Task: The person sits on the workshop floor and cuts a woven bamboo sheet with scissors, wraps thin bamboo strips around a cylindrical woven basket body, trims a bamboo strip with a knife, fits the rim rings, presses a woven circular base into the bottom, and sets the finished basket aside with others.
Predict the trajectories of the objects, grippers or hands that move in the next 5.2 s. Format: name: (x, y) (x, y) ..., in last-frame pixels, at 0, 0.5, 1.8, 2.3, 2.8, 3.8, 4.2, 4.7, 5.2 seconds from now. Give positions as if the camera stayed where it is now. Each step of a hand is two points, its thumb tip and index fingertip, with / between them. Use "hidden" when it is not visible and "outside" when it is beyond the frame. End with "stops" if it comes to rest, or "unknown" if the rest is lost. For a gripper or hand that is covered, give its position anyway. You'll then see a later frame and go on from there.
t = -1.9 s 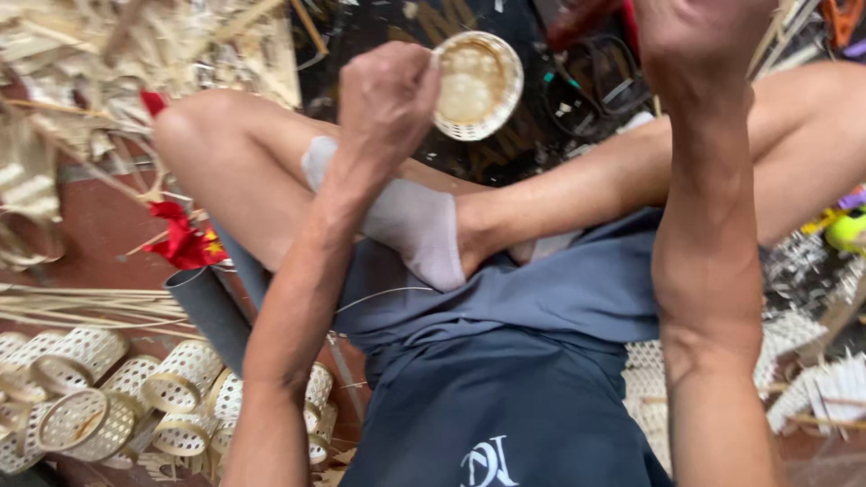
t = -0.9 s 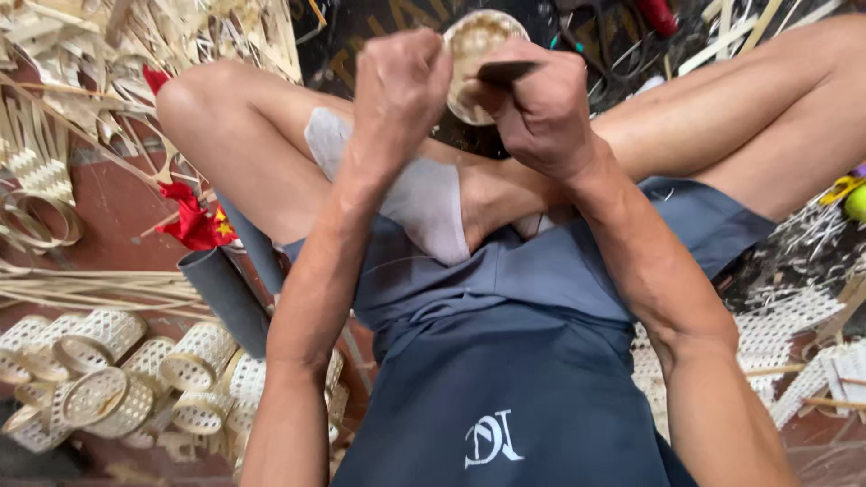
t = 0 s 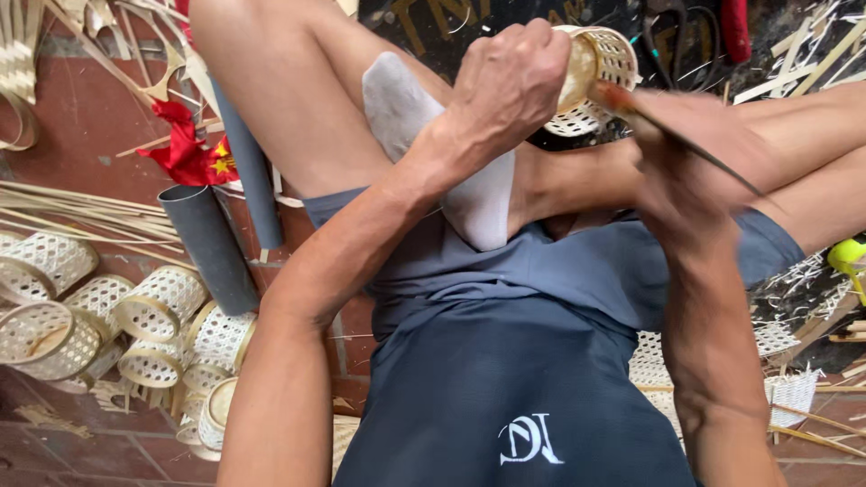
small woven bamboo basket: (593, 81) (599, 84) (442, 37) (412, 38) (358, 162) (444, 53) (502, 51) outside outside
knife with red-brown handle: (666, 129) (674, 108) outside outside outside outside stops
left hand: (552, 65)/(546, 60) (563, 60)/(558, 56) (402, 77)/(445, 52) (381, 58)/(457, 57) (342, 98)/(435, 77) (449, 91)/(486, 96) (401, 39)/(420, 45) outside outside
right hand: (646, 103)/(652, 85) (647, 115)/(657, 81) outside outside (454, 187)/(426, 180) (517, 157)/(567, 47) (599, 98)/(622, 25) outside outside

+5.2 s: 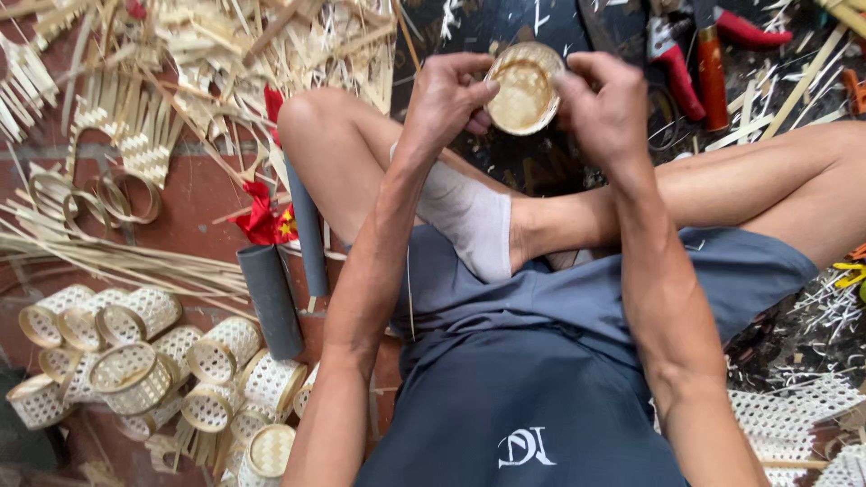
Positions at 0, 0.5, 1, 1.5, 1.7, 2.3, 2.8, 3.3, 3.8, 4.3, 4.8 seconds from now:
small woven bamboo basket: (524, 88) (529, 63) stops
narrow grey plastic pipe: (307, 230) (307, 230) (277, 199) (449, 168) (515, 180) (510, 199) (508, 213) (533, 294) (525, 190) (554, 300) (445, 221)
flat bamboo strip: hidden outside outside (768, 90) (680, 137) (662, 206) (633, 301) (577, 209) (535, 219) (561, 297) (543, 182)
left hand: (494, 83)/(493, 54) (417, 98)/(411, 86) (296, 180)/(270, 183) (446, 151)/(436, 109) (512, 175)/(511, 120) (488, 178)/(530, 197) (481, 196)/(522, 211) (508, 298)/(540, 294) (512, 202)/(514, 153) (531, 275)/(575, 306) (513, 216)/(533, 157)
right hand: (549, 81)/(557, 65) (724, 15)/outside outside (826, 80)/(829, 82) (700, 137)/(712, 136) (675, 211)/(689, 198) (691, 381)/(678, 361) (593, 100)/(578, 128) (532, 291)/(537, 246) (633, 236)/(629, 237) (531, 197)/(558, 158)

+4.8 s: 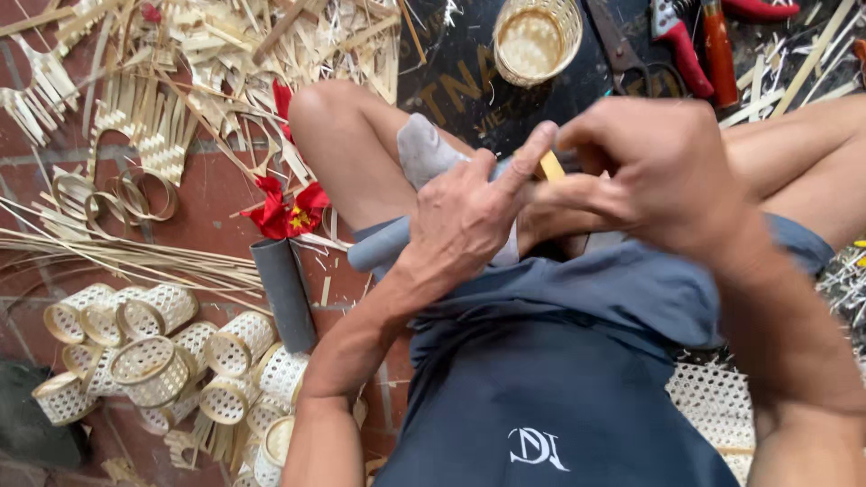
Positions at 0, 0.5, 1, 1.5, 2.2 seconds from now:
narrow grey plastic pipe: (453, 210) (540, 217) (496, 271) (312, 230) (362, 305)
flat bamboo strip: (551, 166) (559, 209) (504, 259) (380, 215) (418, 164)
left hand: (522, 204)/(540, 143) (538, 228)/(546, 205) (492, 236)/(521, 266) (284, 190)/(323, 191) (258, 210)/(303, 191)
right hand: (539, 180)/(566, 140) (587, 217)/(619, 166) (496, 231)/(502, 183) (392, 197)/(413, 184) (379, 215)/(395, 214)

